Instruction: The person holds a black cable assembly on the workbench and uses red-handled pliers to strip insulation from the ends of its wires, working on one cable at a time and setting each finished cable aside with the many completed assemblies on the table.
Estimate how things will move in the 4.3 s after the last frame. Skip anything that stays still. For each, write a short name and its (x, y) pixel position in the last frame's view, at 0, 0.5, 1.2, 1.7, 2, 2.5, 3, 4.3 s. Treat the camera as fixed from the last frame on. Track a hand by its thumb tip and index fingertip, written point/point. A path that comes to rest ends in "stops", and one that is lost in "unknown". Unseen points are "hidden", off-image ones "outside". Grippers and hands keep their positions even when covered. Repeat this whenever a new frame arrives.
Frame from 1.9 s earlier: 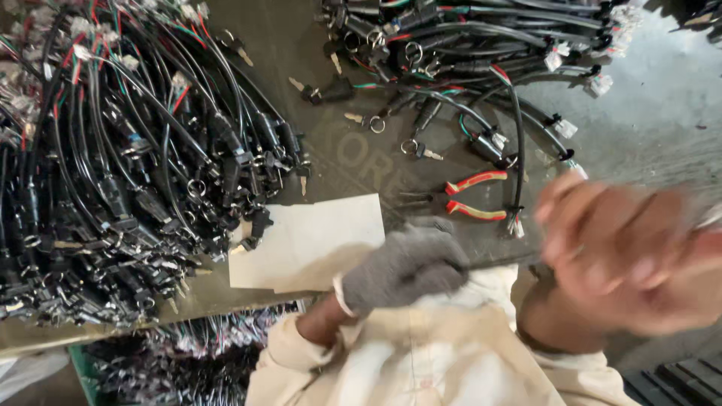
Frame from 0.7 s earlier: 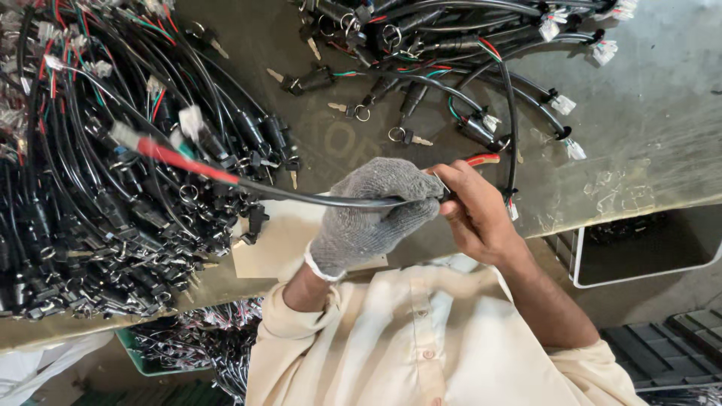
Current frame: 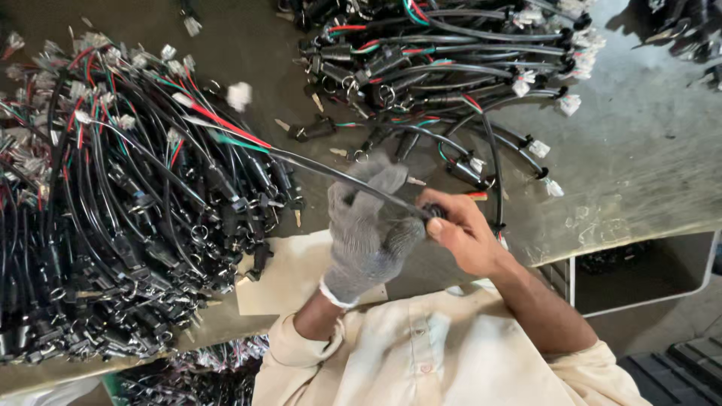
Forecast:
red-handled pliers: (469, 200) (469, 200) (437, 216) (442, 213) (434, 209) (433, 217) (433, 224) (432, 235)
black cable assembly with key switch: (344, 178) (348, 237) (364, 130) (460, 162) (447, 170) (463, 184) (440, 160) (462, 207)
left hand: (412, 217)/(390, 175) (421, 288)/(431, 260) (375, 204)/(382, 189) (399, 226)/(410, 190) (390, 243)/(402, 199) (403, 258)/(411, 194) (410, 242)/(384, 199) (422, 300)/(411, 237)
right hand: (431, 227)/(430, 228) (440, 268)/(403, 246) (426, 234)/(442, 198) (446, 226)/(434, 189) (436, 216)/(420, 185) (400, 219)/(432, 210) (429, 227)/(437, 211) (425, 226)/(418, 212)

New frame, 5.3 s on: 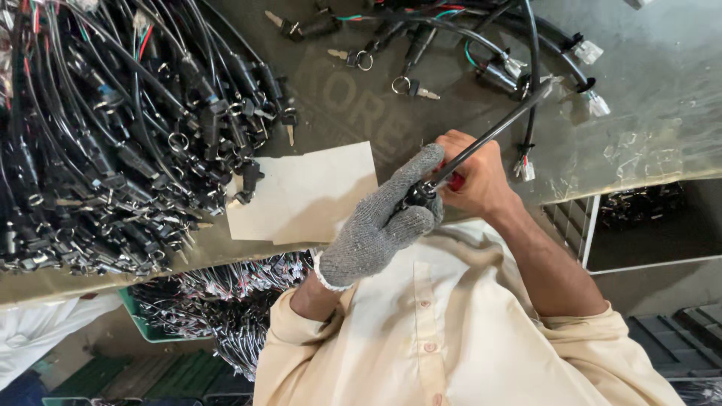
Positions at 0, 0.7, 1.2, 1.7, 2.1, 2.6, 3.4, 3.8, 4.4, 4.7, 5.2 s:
red-handled pliers: (453, 179) (473, 16) stops
black cable assembly with key switch: (491, 133) (106, 44) stops
black cable assembly with key switch: (534, 47) (540, 3) (487, 64) (434, 163) (365, 88) (529, 191) (351, 133) (320, 103) (320, 95) (320, 107) (319, 171)
left hand: (427, 214)/(429, 156) (389, 131)/(352, 80) (457, 171)/(465, 150) (435, 121)/(458, 78) (408, 107)/(426, 82) (491, 218)/(492, 204) (423, 133)/(412, 97) (430, 135)/(424, 106) (421, 120)/(414, 83) (427, 129)/(430, 85) (430, 201)/(442, 167)
right hand: (436, 186)/(440, 164) (503, 62)/(515, 40) (503, 74)/(472, 75) (417, 175)/(408, 163) (435, 138)/(447, 99) outside/(651, 208) (445, 126)/(439, 95) (436, 135)/(431, 97) (426, 136)/(423, 109) (430, 148)/(431, 156) (440, 197)/(412, 170)

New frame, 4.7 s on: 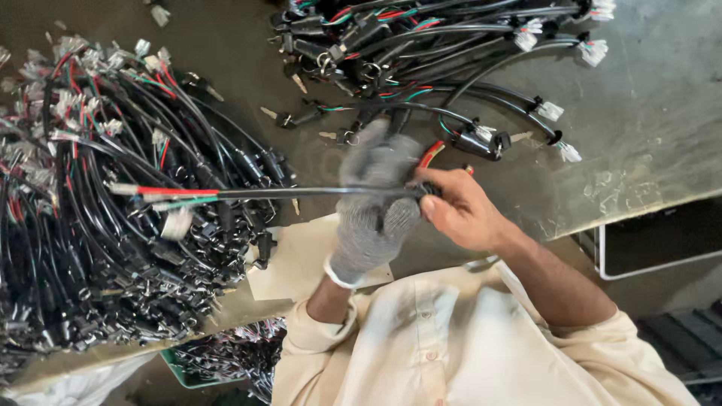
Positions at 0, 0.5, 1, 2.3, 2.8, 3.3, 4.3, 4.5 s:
red-handled pliers: (430, 165) (430, 165) hidden (424, 197) (422, 206) (419, 202) (398, 190) (398, 190)
black cable assembly with key switch: (316, 192) (321, 249) (361, 106) (429, 136) (443, 129) (437, 126) (158, 132) (158, 132)
black cable assembly with key switch: (400, 105) (400, 105) (400, 105) (400, 105) (400, 105) (400, 105) (407, 97) (399, 147)
left hand: (412, 201)/(408, 165) (424, 264)/(430, 235) (423, 190)/(424, 157) (413, 244)/(392, 176) (410, 220)/(382, 180) (411, 235)/(382, 172) (282, 193)/(227, 162) (346, 185)/(319, 138)
right hand: (421, 204)/(424, 209) (436, 250)/(408, 224) (436, 179)/(442, 157) (435, 201)/(431, 179) (431, 206)/(443, 189) (415, 205)/(431, 192) (409, 101)/(401, 87) (425, 156)/(402, 153)

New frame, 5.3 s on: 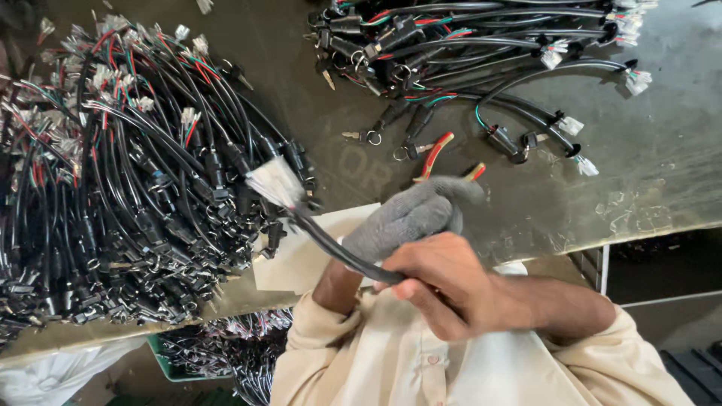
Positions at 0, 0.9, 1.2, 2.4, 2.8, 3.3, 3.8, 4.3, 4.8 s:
red-handled pliers: (438, 171) (438, 171) (438, 171) (438, 171) (438, 171) (438, 171) (438, 171) (438, 171) (447, 183)
black cable assembly with key switch: (367, 268) (520, 269) (407, 214) (335, 144) (336, 174) (335, 211) (369, 142) (376, 102) (447, 109)
left hand: (430, 202)/(445, 171) (489, 278)/(504, 275) (429, 219)/(436, 203) (429, 200)/(414, 173) (436, 215)/(440, 173) (434, 233)/(435, 210) (400, 160)/(413, 162) (439, 185)/(415, 145) (409, 205)/(417, 187)
right hand: (403, 281)/(392, 272) (708, 240)/(607, 273) (655, 124)/(587, 119) (436, 205)/(427, 175) (438, 204)/(420, 194) (436, 229)/(409, 223) (433, 198)/(446, 199) (426, 197)/(428, 197) (432, 203)/(433, 175)

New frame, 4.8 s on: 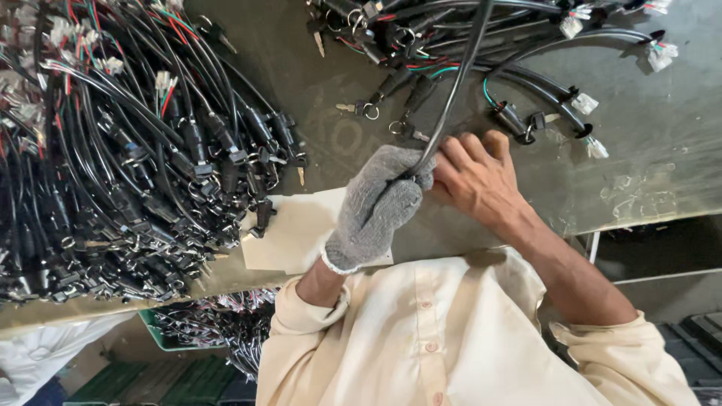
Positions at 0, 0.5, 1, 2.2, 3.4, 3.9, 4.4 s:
red-handled pliers: (447, 171) (459, 176) (451, 175) (448, 194) (445, 159) (456, 155) (456, 155)
black cable assembly with key switch: (460, 79) (494, 126) (463, 110) (486, 98) (195, 96) (165, 70) (165, 70)
black cable assembly with key switch: (537, 46) (537, 46) (537, 46) (537, 46) (537, 46) (508, 98) (492, 111)
left hand: (411, 186)/(419, 166) (423, 203)/(425, 158) (427, 217)/(411, 155) (421, 200)/(421, 151) (294, 179)/(232, 134) (449, 187)/(427, 130) (416, 218)/(437, 207)
right hand: (431, 182)/(434, 153) (442, 183)/(453, 160) (439, 187)/(443, 165) (431, 204)/(446, 182) (422, 170)/(462, 130) (475, 239)/(468, 153) (508, 146)/(467, 139)

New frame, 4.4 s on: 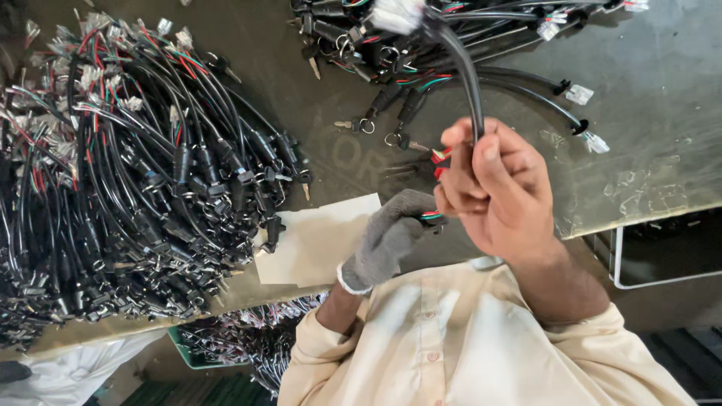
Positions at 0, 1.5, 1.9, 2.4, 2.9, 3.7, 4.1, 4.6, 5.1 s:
black cable assembly with key switch: (476, 118) (355, 190) (506, 245) (359, 113) (327, 207) (330, 171) (347, 116) (333, 169) (346, 122)
left hand: (416, 226)/(437, 215) (404, 217)/(418, 216) (493, 267)/(503, 253) (379, 172)/(390, 153) (396, 212)/(381, 192) (409, 192)/(383, 163) (425, 197)/(405, 163) (432, 230)/(435, 204) (424, 187)/(433, 175)
right hand: (491, 150)/(454, 146) (462, 237)/(438, 192) (701, 194)/(638, 261) (417, 193)/(401, 157) (436, 197)/(422, 174) (423, 198)/(413, 168) (440, 185)/(424, 182) (432, 221)/(427, 222) (432, 189)/(416, 186)

